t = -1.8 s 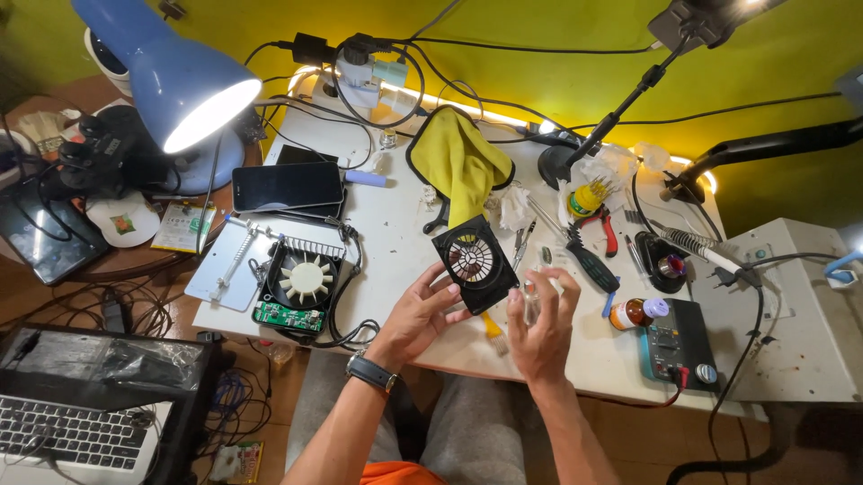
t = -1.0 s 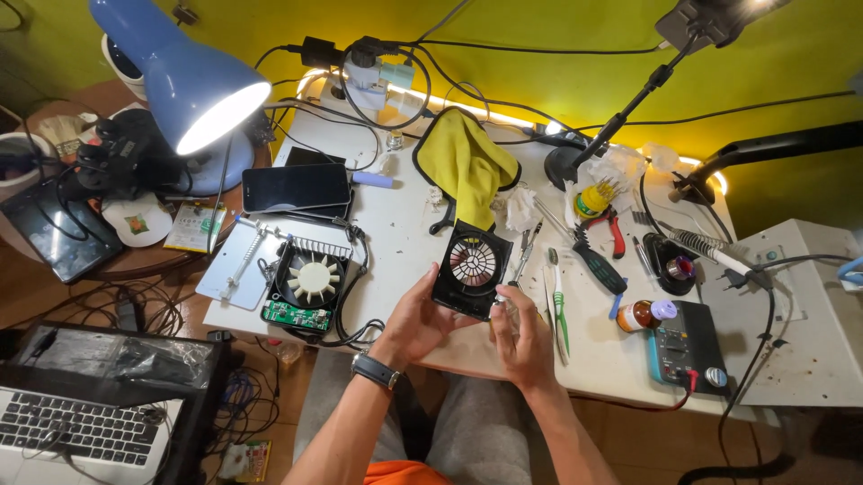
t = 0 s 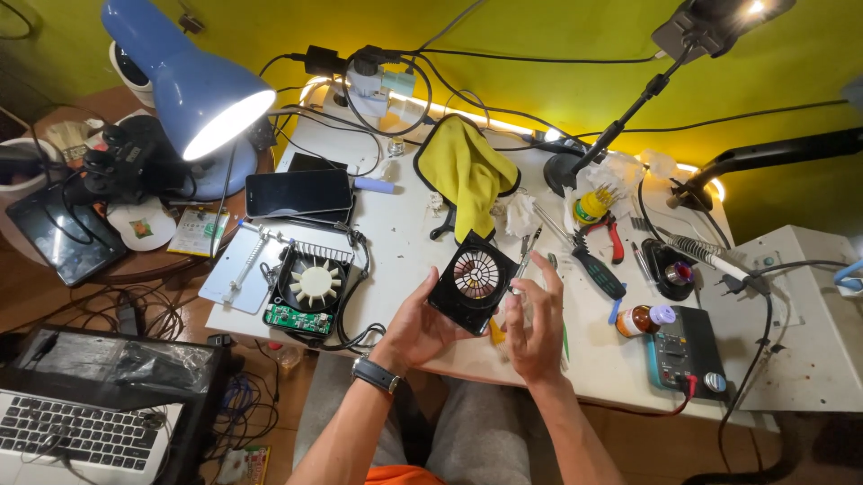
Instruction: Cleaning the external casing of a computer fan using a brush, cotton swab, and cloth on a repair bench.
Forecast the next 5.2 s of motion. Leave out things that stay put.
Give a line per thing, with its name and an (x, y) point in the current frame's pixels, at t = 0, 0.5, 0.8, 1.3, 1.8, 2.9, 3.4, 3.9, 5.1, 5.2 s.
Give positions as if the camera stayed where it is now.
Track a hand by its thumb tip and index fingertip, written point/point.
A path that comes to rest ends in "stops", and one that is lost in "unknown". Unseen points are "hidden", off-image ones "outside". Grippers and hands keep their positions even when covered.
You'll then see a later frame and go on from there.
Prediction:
black plastic fan cover with round grille: (473, 282) (477, 284) (476, 284) (480, 288) (480, 288) (451, 271) (450, 273) (450, 277) (439, 273) (438, 272)
small clear spray bottle: (523, 309) (539, 292) (542, 292) (542, 278) (527, 273) (606, 294) stops
white and green toothbrush: (565, 337) (565, 337) (565, 337) (565, 337) (565, 337) (565, 337) (565, 337) (552, 280) (490, 333) (489, 331)
left hand: (434, 260)/(458, 283) (438, 263)/(473, 278) (440, 261)/(473, 275) (445, 265)/(472, 290) (450, 268)/(469, 290) (419, 259)/(452, 258) (422, 262)/(455, 263) (423, 265)/(455, 263) (396, 254)/(460, 252) (396, 255)/(455, 252)
right hand: (513, 301)/(513, 286) (526, 280)/(528, 263) (532, 279)/(533, 265) (529, 265)/(528, 253) (509, 262)/(509, 249) (586, 280)/(627, 272) (518, 296)/(524, 285) (548, 312)/(544, 293) (488, 358)/(494, 351) (495, 358)/(492, 346)

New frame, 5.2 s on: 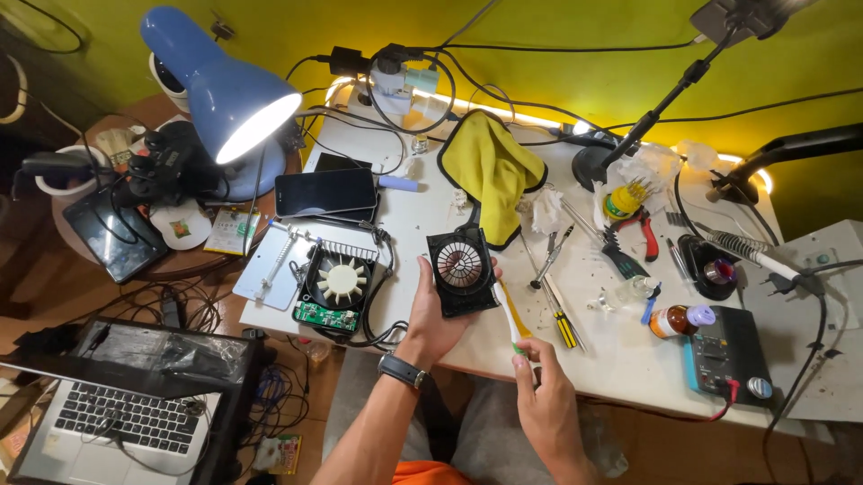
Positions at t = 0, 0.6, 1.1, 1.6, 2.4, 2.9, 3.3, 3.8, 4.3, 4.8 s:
black plastic fan cover with round grille: (462, 271) (465, 273) (473, 279) (487, 292) (474, 279) (471, 275) (465, 271) (465, 274) (474, 278) (479, 279)
white and green toothbrush: (514, 334) (539, 332) (517, 339) (511, 336) (486, 349) (479, 345) (505, 339) (502, 349) (534, 329) (539, 326)
left hand: (421, 254)/(481, 250) (430, 256)/(485, 253) (436, 257)/(493, 257) (457, 263)/(512, 278) (440, 259)/(496, 263) (440, 257)/(493, 260) (431, 256)/(485, 252) (431, 258)/(487, 257) (442, 260)/(485, 262) (449, 260)/(490, 260)
right hand: (521, 358)/(518, 346) (527, 360)/(521, 331) (521, 363)/(512, 335) (539, 341)/(518, 324) (483, 358)/(480, 332) (465, 366)/(467, 335) (490, 361)/(489, 330) (480, 365)/(481, 332) (519, 343)/(520, 314) (518, 336)/(520, 307)

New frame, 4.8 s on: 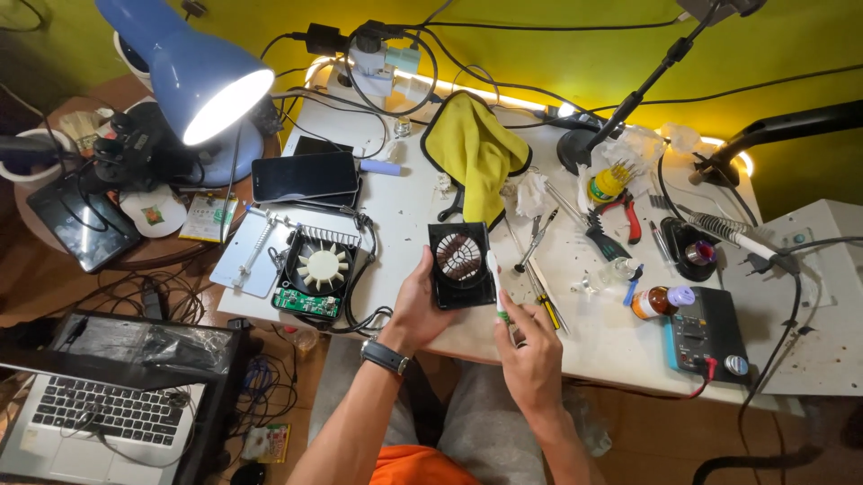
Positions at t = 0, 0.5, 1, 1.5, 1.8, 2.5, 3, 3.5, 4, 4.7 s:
black plastic fan cover with round grille: (461, 264) (458, 264) (463, 268) (475, 267) (493, 269) (493, 256) (483, 261) (481, 264) (489, 267) (489, 265)
white and green toothbrush: (499, 296) (492, 301) (498, 301) (507, 292) (527, 282) (483, 261) (482, 270) (507, 263) (504, 266) (485, 274)
left hand: (431, 245)/(472, 244) (424, 243)/(477, 242) (434, 243)/(477, 251) (450, 241)/(490, 247) (470, 239)/(503, 244) (465, 240)/(513, 250) (454, 238)/(511, 248) (457, 242)/(501, 246) (465, 242)/(494, 244) (466, 240)/(515, 251)
right hand: (500, 320)/(503, 291) (490, 326)/(495, 297) (499, 328)/(502, 296) (506, 318)/(512, 283) (523, 304)/(536, 275) (475, 289)/(483, 263) (482, 308)/(483, 280) (512, 299)/(512, 274) (510, 300)/(509, 274) (492, 313)/(488, 286)

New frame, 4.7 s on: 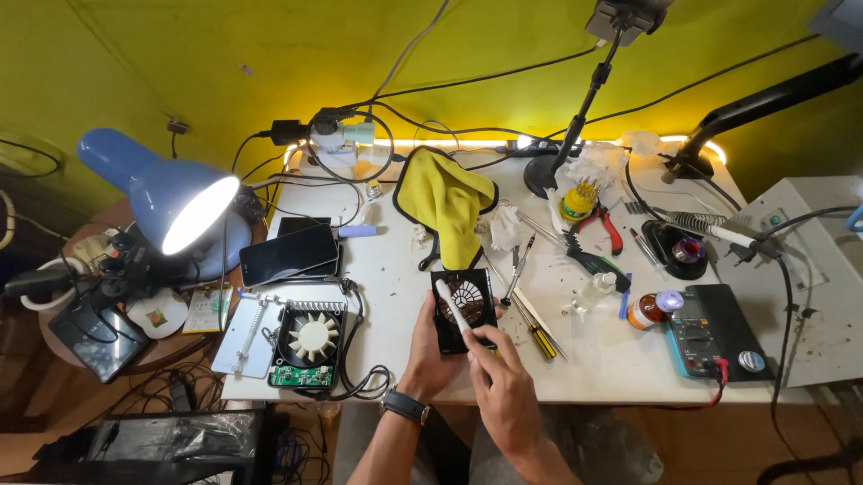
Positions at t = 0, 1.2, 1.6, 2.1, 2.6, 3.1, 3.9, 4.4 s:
white and green toothbrush: (460, 318) (477, 330) (493, 316) (472, 319) (465, 319) (452, 327) (449, 305) (458, 291)
left hand: (436, 288)/(487, 289) (424, 289)/(475, 285) (429, 291)/(471, 287) (432, 290)/(482, 289) (433, 287)/(483, 287) (425, 287)/(478, 285) (435, 291)/(455, 300) (437, 285)/(462, 300)
right hand: (473, 355)/(464, 329) (493, 364)/(479, 335) (511, 355)/(502, 325) (487, 350)/(476, 323) (476, 360)/(463, 318) (468, 369)/(448, 327) (457, 349)/(445, 309) (460, 331)/(450, 293)

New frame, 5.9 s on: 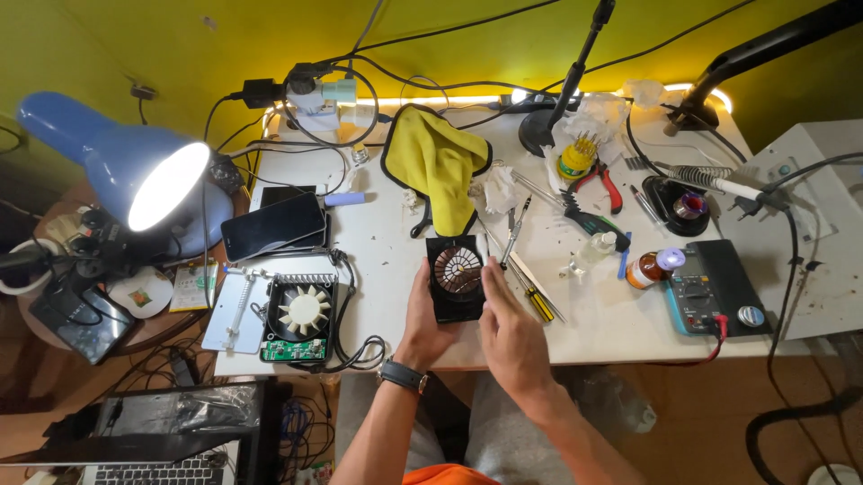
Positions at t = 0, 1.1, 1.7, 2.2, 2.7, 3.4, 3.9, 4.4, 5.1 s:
black plastic fan cover with round grille: (457, 278) (451, 268) (451, 256) (458, 260) (452, 254) (447, 233) (443, 232) (448, 236) (450, 243)
white and green toothbrush: (488, 267) (486, 273) (487, 252) (494, 245) (492, 239) (493, 227) (489, 217) (483, 220) (499, 207)
left hand: (424, 255)/(459, 252) (415, 254)/(452, 247) (416, 231)/(450, 236) (434, 230)/(468, 237) (423, 225)/(458, 230) (416, 208)/(456, 212) (406, 209)/(450, 212) (418, 210)/(455, 216) (422, 219)/(463, 219)
right hand: (489, 305)/(481, 263) (491, 300)/(495, 281) (511, 272)/(501, 257) (519, 258)/(508, 244) (521, 248)/(506, 234) (510, 236)/(506, 224) (517, 235)/(511, 219) (510, 238)/(502, 223) (527, 235)/(521, 215)

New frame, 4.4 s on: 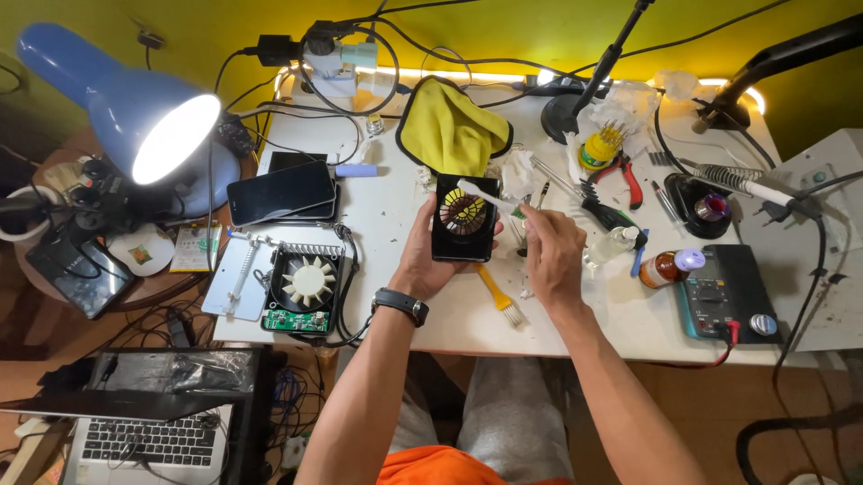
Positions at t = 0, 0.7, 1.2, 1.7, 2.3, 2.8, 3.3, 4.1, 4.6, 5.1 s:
black plastic fan cover with round grille: (464, 218) (466, 226) (470, 228) (465, 226) (457, 209) (440, 198) (442, 198) (452, 195) (448, 192) (421, 202)
white and green toothbrush: (502, 205) (519, 192) (495, 204) (488, 218) (513, 201) (496, 210) (490, 212) (490, 216) (517, 192) (529, 204)
left hand: (436, 188)/(473, 198) (439, 198)/(481, 202) (446, 198)/(479, 201) (442, 196)/(473, 199) (420, 202)/(454, 200) (402, 201)/(434, 185) (404, 196)/(442, 186) (413, 195)/(449, 196) (410, 191)/(447, 193) (385, 207)/(436, 192)
right hand: (528, 225)/(521, 210) (546, 224)/(542, 203) (533, 230)/(520, 212) (530, 233)/(515, 221) (551, 227)/(547, 203) (526, 235)/(516, 217) (520, 235)/(515, 223) (520, 235)/(515, 226) (540, 224)/(536, 206) (554, 245)/(549, 226)

